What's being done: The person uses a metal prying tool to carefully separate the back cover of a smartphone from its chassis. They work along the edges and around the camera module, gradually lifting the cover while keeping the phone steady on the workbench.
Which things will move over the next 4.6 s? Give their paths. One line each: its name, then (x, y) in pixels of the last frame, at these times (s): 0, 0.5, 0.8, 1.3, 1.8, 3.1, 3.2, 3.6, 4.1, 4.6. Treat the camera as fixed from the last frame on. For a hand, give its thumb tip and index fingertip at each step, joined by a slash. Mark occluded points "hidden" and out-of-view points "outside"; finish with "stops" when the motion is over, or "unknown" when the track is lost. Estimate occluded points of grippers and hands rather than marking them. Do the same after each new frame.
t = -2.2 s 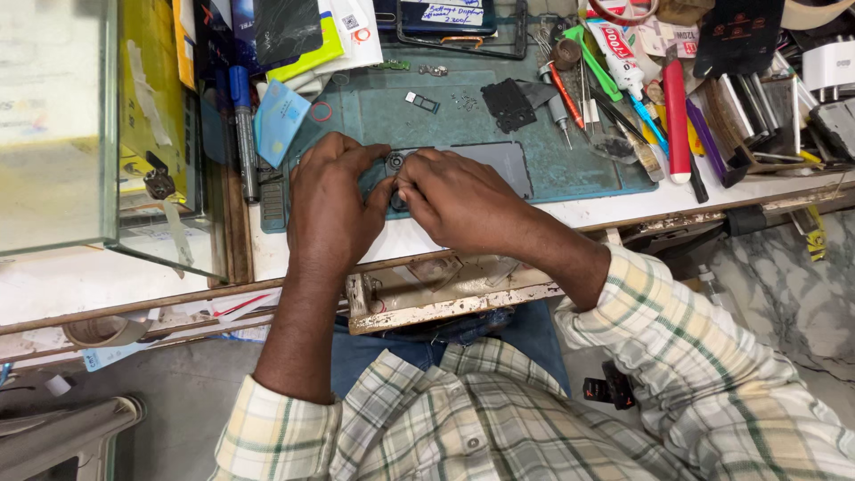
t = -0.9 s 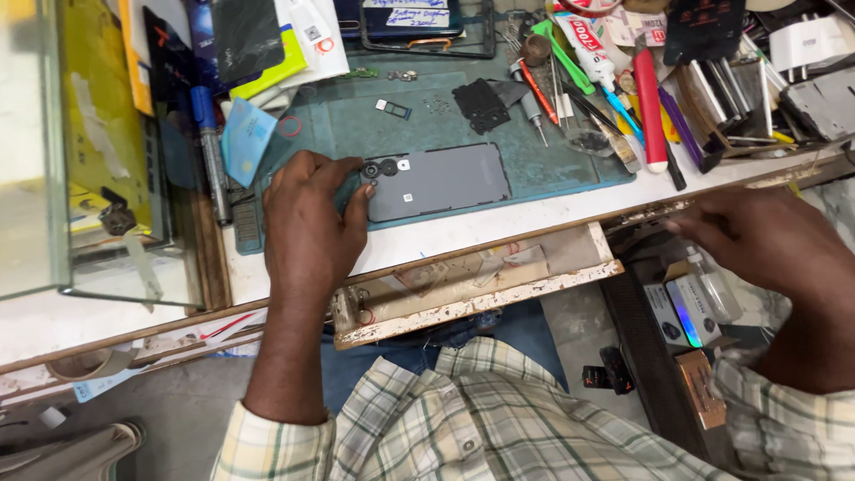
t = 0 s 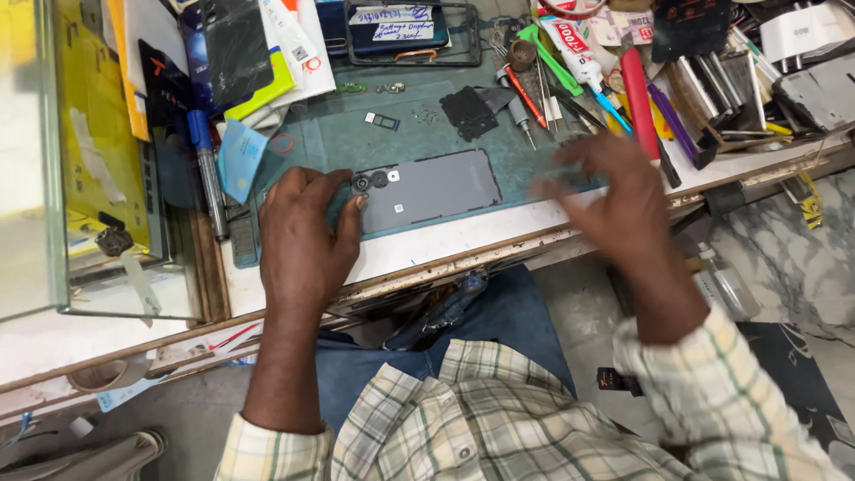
grey smartphone back cover: (426, 190) (425, 192) (426, 189) (438, 178) stops
metal tweezers: (542, 91) (548, 85) (604, 82) (555, 200) (530, 165) (507, 200) (506, 201) (513, 192) (565, 209) (520, 258)
left hand: (357, 204)/(345, 175) (377, 218)/(359, 167) (379, 218)/(362, 174) (391, 202)/(371, 162) (384, 203)/(366, 168) (387, 207)/(365, 174) (387, 206)/(365, 173) (385, 207)/(362, 165) (416, 208)/(390, 164) (477, 268)/(450, 272)
right hand: (540, 188)/(564, 164) (547, 87)/(569, 88) (579, 106)/(608, 78) (516, 207)/(525, 188) (534, 163)/(523, 122) (488, 207)/(486, 197) (487, 206)/(484, 196) (496, 201)/(489, 184) (539, 224)/(537, 204) (511, 269)/(509, 250)

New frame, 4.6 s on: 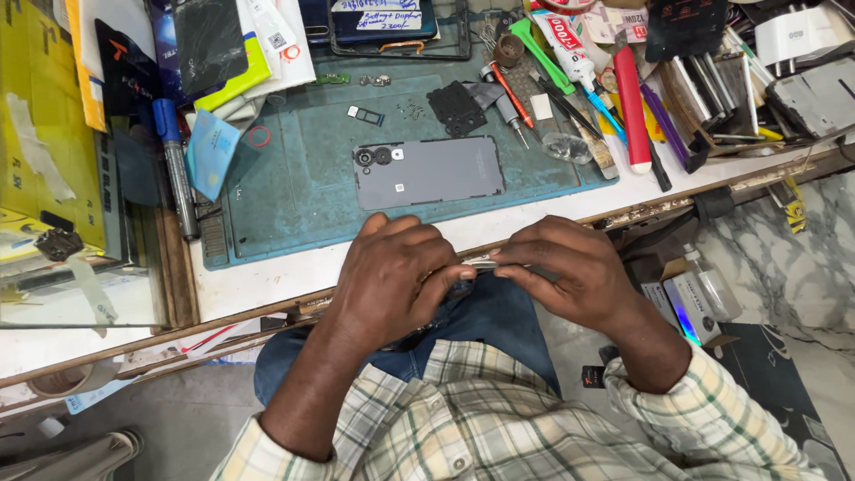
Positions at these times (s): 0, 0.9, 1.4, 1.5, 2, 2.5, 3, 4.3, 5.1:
metal tweezers: (514, 266) (500, 203) (497, 201) (496, 202) (503, 205) (496, 202) (497, 200) (493, 234) (538, 168)
left hand: (470, 274)/(441, 277) (426, 284)/(389, 212) (433, 287)/(396, 211) (431, 289)/(397, 210) (431, 286)/(398, 211) (427, 286)/(396, 212) (427, 287)/(392, 213) (422, 274)/(396, 213) (420, 298)/(377, 293)
right hand: (505, 274)/(503, 255) (484, 209)/(474, 196) (485, 205)/(475, 197) (483, 204)/(473, 196) (492, 209)/(483, 197) (483, 206)/(472, 196) (478, 206)/(469, 189) (469, 239)/(463, 221) (553, 166)/(536, 140)

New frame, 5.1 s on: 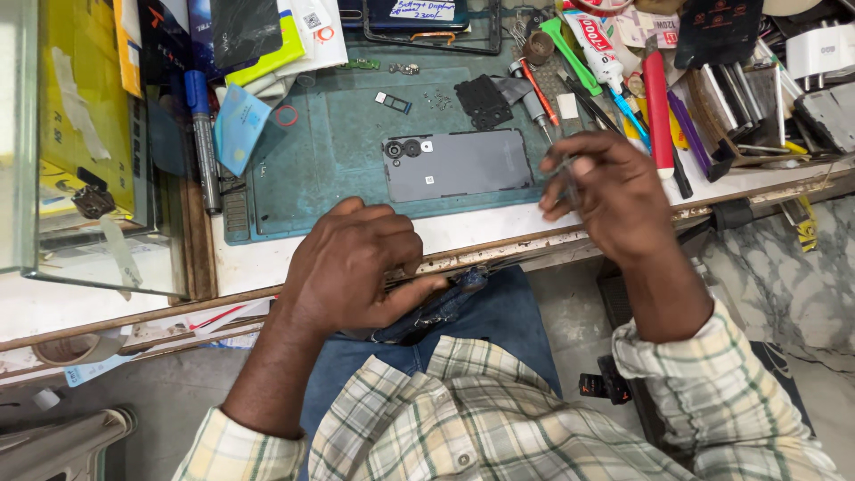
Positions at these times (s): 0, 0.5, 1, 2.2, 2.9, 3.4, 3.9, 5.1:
metal tweezers: (561, 167) (568, 153) (523, 193) (515, 201) (508, 196) (510, 193) (512, 195) (494, 200)
left hand: (439, 283)/(396, 275) (399, 204)/(376, 191) (413, 202)/(370, 144) (415, 203)/(378, 147) (415, 205)/(378, 147) (415, 205)/(373, 148) (415, 205)/(373, 149) (433, 213)/(417, 164)
right hand: (576, 165)/(561, 139) (579, 134)/(576, 105) (503, 200)/(491, 187) (496, 201)/(480, 191) (486, 200)/(477, 187) (485, 196)/(480, 185) (493, 203)/(488, 188) (470, 210)/(467, 190)

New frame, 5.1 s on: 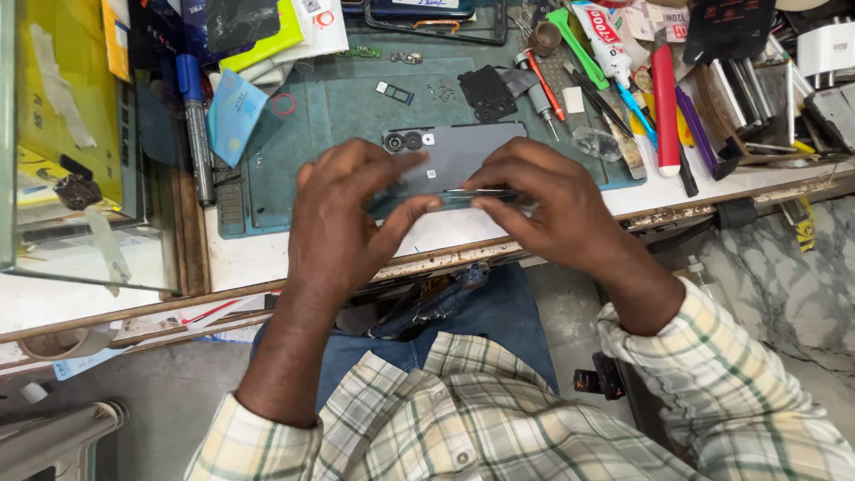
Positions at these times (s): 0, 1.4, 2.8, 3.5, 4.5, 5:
grey smartphone back cover: (456, 159) (458, 156) (460, 158) (459, 160) (457, 157) (444, 135)
metal tweezers: (501, 195) (515, 188) (509, 190) (491, 180) (559, 185) (565, 191)
left hand: (438, 208)/(423, 157) (410, 195)/(381, 148) (412, 198)/(382, 149) (414, 198)/(381, 154) (419, 191)/(384, 118) (406, 173)/(378, 143)
right hand: (476, 205)/(473, 184) (497, 191)/(490, 182) (475, 196)/(472, 176) (481, 194)/(478, 173) (529, 197)/(527, 160) (538, 187)/(530, 154)

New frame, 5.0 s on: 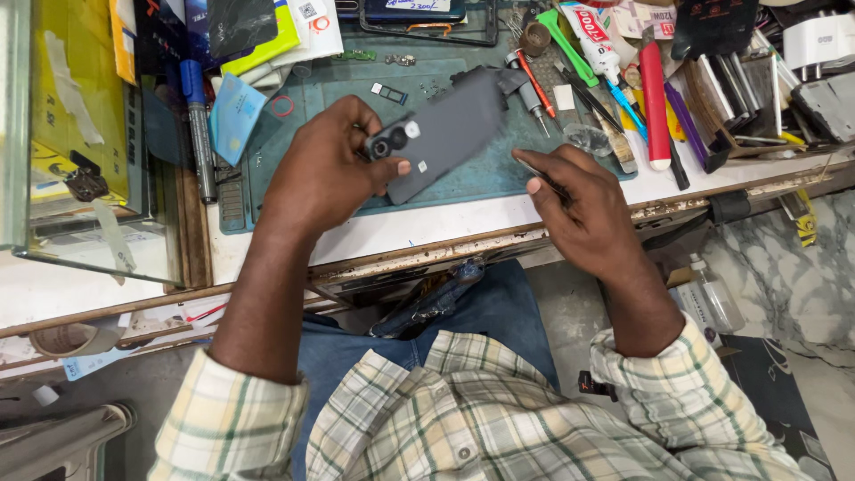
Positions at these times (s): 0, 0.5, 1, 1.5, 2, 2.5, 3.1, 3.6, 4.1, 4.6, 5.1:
grey smartphone back cover: (437, 135) (460, 124) (435, 159) (422, 166) (428, 168) stops
metal tweezers: (556, 187) (534, 180) (508, 129) (484, 123) (513, 142) (507, 138) (506, 140) (510, 142) (501, 140) (503, 138) (500, 127)
left hand: (401, 173)/(373, 143) (441, 207)/(409, 180) (403, 197)/(341, 161) (399, 204)/(351, 178) (442, 230)/(415, 177) (453, 235)/(424, 181) stops
right hand: (530, 183)/(520, 152) (485, 185)/(484, 181) (469, 146)/(466, 143) (446, 137)/(437, 122) (504, 155)/(484, 129) (494, 146)/(486, 133) (490, 145)/(481, 136) (496, 146)/(489, 133) (489, 146)/(480, 134) (486, 141)/(483, 129) (462, 149)/(463, 128)

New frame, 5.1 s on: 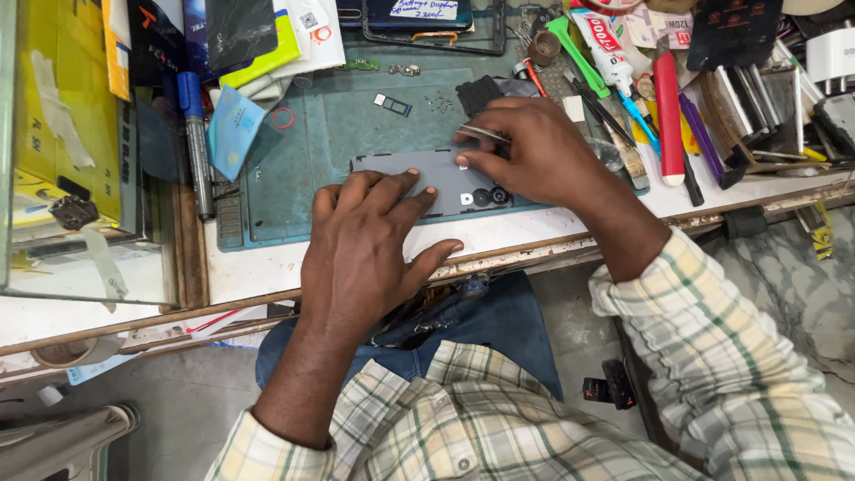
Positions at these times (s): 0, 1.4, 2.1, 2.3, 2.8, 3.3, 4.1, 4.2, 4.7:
metal tweezers: (501, 139) (527, 118) (502, 147) (500, 149) (497, 146) (502, 146) (491, 148) stops
right hand: (462, 162)/(463, 139) (490, 144)/(500, 111) (478, 155)/(472, 146) (478, 155)/(472, 147) (469, 156)/(463, 147) (474, 158)/(469, 145) (469, 153)/(462, 147) stops

